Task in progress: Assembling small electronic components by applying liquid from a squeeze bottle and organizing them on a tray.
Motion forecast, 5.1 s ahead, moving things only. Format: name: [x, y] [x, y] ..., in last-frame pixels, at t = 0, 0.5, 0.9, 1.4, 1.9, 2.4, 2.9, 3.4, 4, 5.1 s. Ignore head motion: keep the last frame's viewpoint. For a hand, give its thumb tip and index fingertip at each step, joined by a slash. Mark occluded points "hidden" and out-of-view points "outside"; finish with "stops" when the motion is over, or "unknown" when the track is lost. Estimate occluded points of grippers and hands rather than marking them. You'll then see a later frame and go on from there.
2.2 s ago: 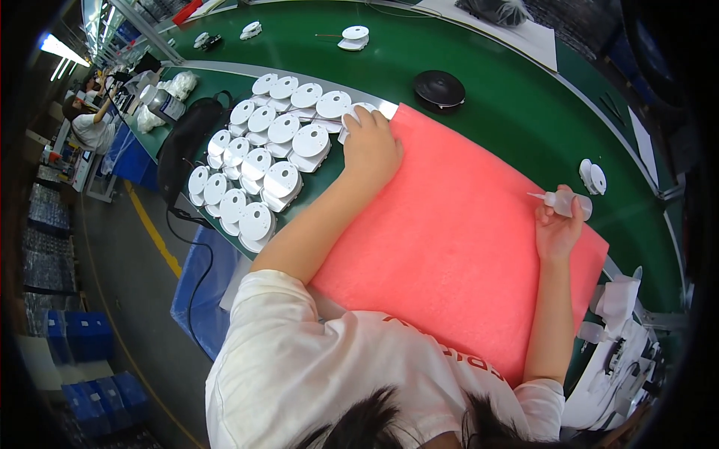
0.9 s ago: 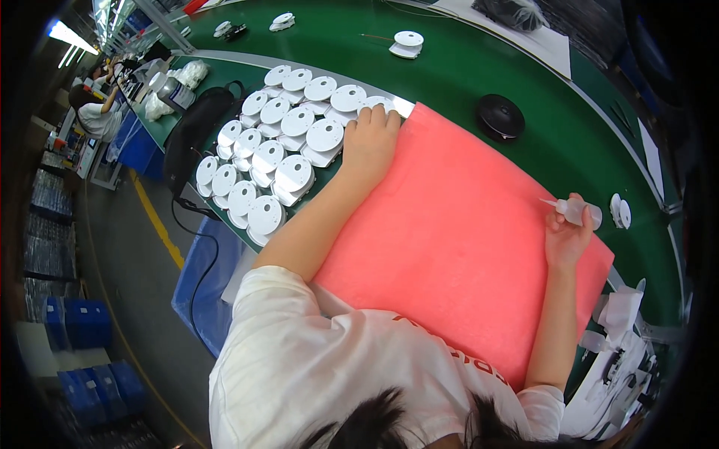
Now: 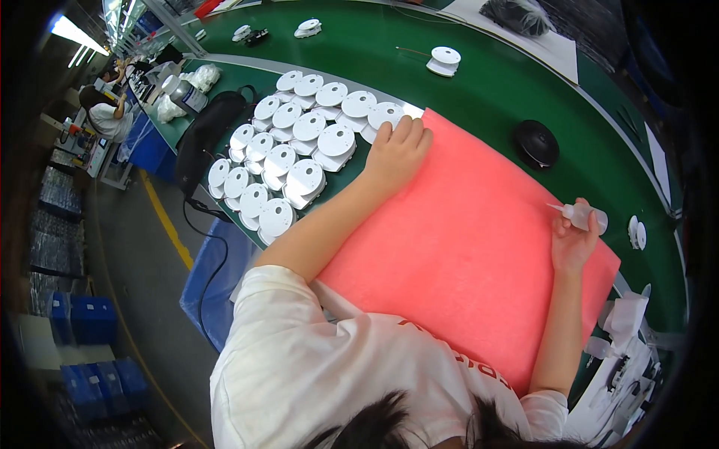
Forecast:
white round plastic component: [444, 61] [444, 61] [444, 61] [482, 75] [430, 103] [356, 179] [358, 168] stops
left hand: [415, 144]/[419, 138] [415, 140]/[421, 131] [476, 66]/[468, 67] [482, 67]/[469, 69] [444, 112]/[435, 91] [355, 193]/[344, 167] [344, 176]/[342, 162] [380, 213]/[369, 184] [364, 200]/[361, 180] [203, 131]/[188, 121]

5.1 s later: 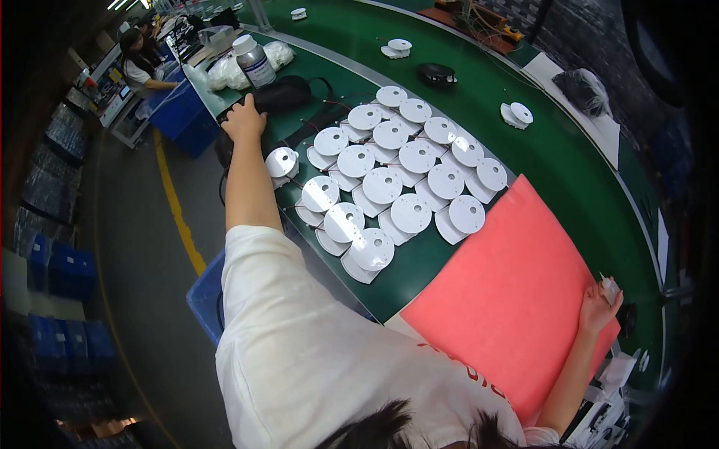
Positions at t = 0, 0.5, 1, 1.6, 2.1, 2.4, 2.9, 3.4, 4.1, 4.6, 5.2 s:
white round plastic component: [517, 114] [517, 114] [517, 114] [517, 114] [517, 114] [517, 114] [517, 114] [517, 114] [517, 114] [607, 213] [600, 171]
black bag with strap: [261, 107] [259, 99] [263, 98] [283, 110] [283, 110] [276, 97] [273, 98] [263, 99] [289, 104] stops
left hand: [264, 114]/[249, 97] [259, 108]/[244, 96] [264, 101]/[239, 79] [415, 198]/[398, 158] [405, 127]/[395, 113] [287, 108]/[285, 98] [284, 114]/[276, 112] [237, 80]/[235, 80] [566, 122]/[567, 106] [593, 200]/[583, 193] [586, 138]/[585, 145]

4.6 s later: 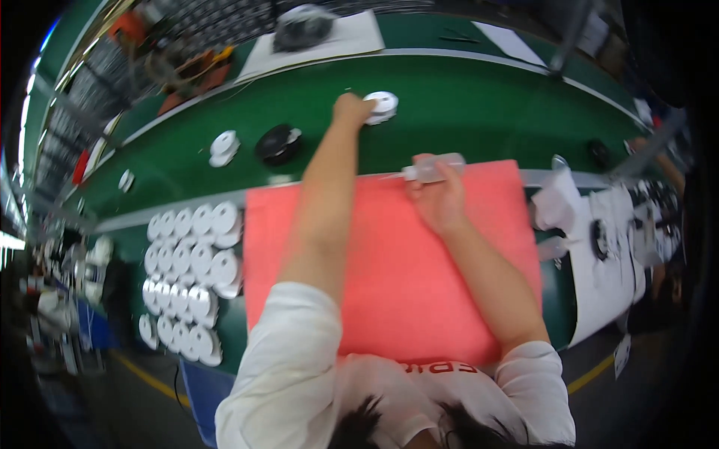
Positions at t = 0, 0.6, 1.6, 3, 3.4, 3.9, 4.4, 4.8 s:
translucent squeeze bottle: [436, 168] [441, 156] [509, 298] [479, 317] [477, 324] [472, 316] [469, 314] [442, 180]
white round plastic component: [380, 107] [248, 118] [415, 216] [399, 198] [394, 199] [383, 202] [359, 195] [318, 128]
left hand: [379, 105]/[368, 110] [247, 107]/[271, 104] [405, 248]/[413, 206] [384, 201]/[390, 170] [360, 161]/[401, 182] [346, 162]/[405, 188] [326, 162]/[378, 179] [305, 117]/[306, 118]
right hand: [444, 162]/[425, 160] [433, 154]/[426, 148] [452, 345]/[519, 259] [425, 331]/[476, 291] [435, 347]/[490, 312] [430, 339]/[479, 296] [429, 339]/[481, 297] [440, 175]/[430, 174]

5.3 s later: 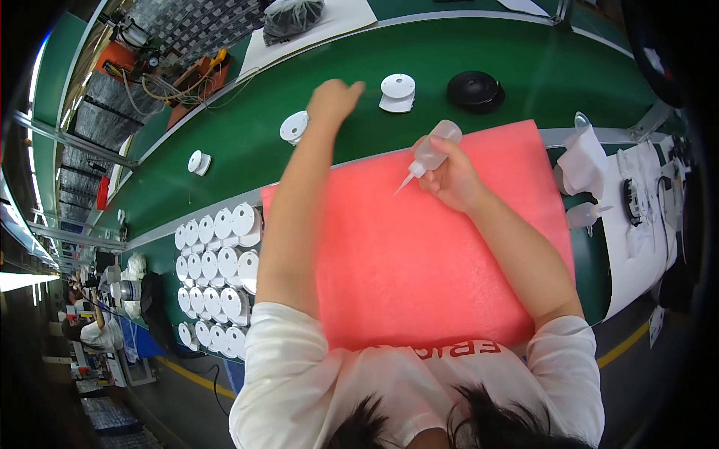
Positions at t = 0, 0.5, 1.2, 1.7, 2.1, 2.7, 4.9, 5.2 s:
translucent squeeze bottle: [435, 148] [463, 138] [459, 127] stops
white round plastic component: [397, 92] [370, 88] [249, 339] [256, 319] stops
white round plastic component: [188, 336] [188, 336] [188, 336] [188, 336] [188, 336] [194, 321] stops
left hand: [360, 90]/[344, 99] [376, 84]/[375, 91] [254, 330]/[258, 335] [260, 315]/[265, 322] [195, 322]/[192, 322] [189, 332]/[190, 328] [202, 335]/[197, 332] [204, 335]/[199, 332]
right hand: [434, 139]/[420, 152] [474, 121]/[446, 130] [468, 111]/[444, 119] stops

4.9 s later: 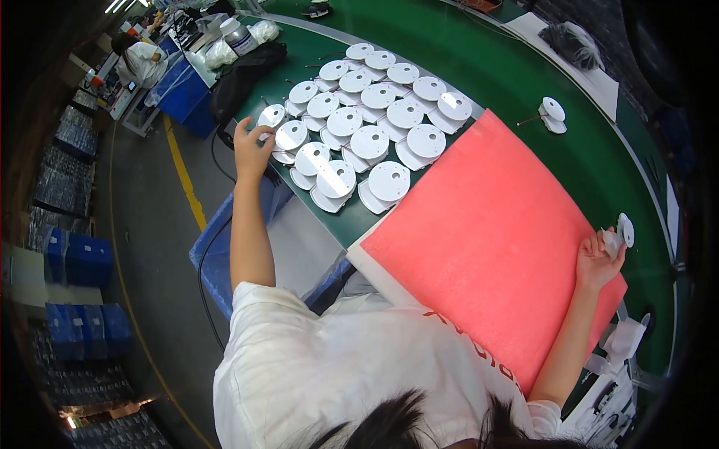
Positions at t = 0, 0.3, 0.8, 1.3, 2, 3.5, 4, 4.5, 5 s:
white round plastic component: [553, 113] [553, 113] [553, 113] [553, 113] [553, 113] [588, 200] [424, 248] [356, 219] [355, 213]
left hand: [272, 137]/[272, 130] [271, 139]/[269, 132] [271, 142]/[271, 138] [263, 135]/[263, 126] [354, 201]/[329, 137] [586, 172]/[578, 163] [389, 214]/[393, 211] [318, 200]/[315, 200] [326, 219]/[318, 206]

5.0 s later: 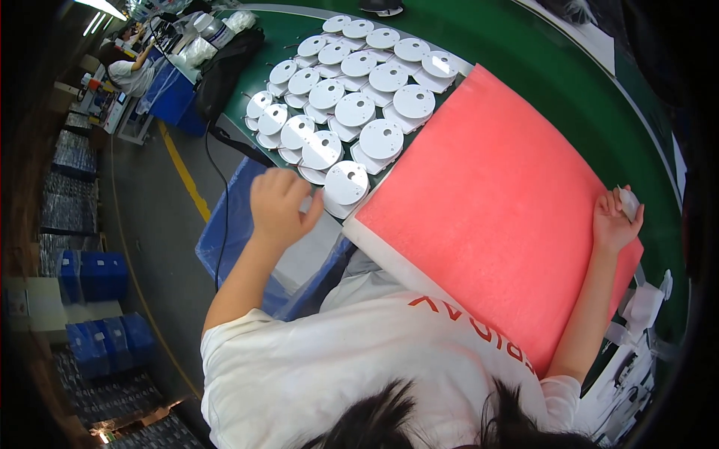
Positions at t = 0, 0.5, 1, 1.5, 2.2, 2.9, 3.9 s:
white round plastic component: [380, 143] [380, 143] [380, 143] [380, 143] [380, 143] [374, 129] hidden
white round plastic component: [345, 186] [346, 180] [335, 173] [320, 164] [315, 162] stops
white round plastic component: [259, 107] [259, 107] [253, 106] [245, 104] stops
white round plastic component: [272, 121] [272, 121] [264, 121] [255, 117] stops
white round plastic component: [297, 135] [297, 135] [288, 131] [277, 125] stops
white round plastic component: [320, 153] [320, 153] [311, 147] [297, 140] [291, 137] stops
white round plastic component: [353, 113] [353, 113] [353, 113] [353, 113] [353, 113] [343, 107] [328, 99]
white round plastic component: [326, 98] [326, 98] [326, 98] [326, 98] [326, 98] [315, 95] [304, 88]
white round plastic component: [302, 83] [302, 83] [302, 83] [302, 83] [302, 83] [294, 82] [283, 80]
white round plastic component: [282, 74] [282, 74] [282, 74] [282, 74] [282, 74] [276, 73] [268, 71]
left hand: [315, 196]/[305, 183] [344, 215]/[330, 192] [338, 207]/[316, 191] [325, 194]/[301, 181] [373, 171]/[326, 122] [384, 149]/[343, 103] [399, 136]/[372, 83]

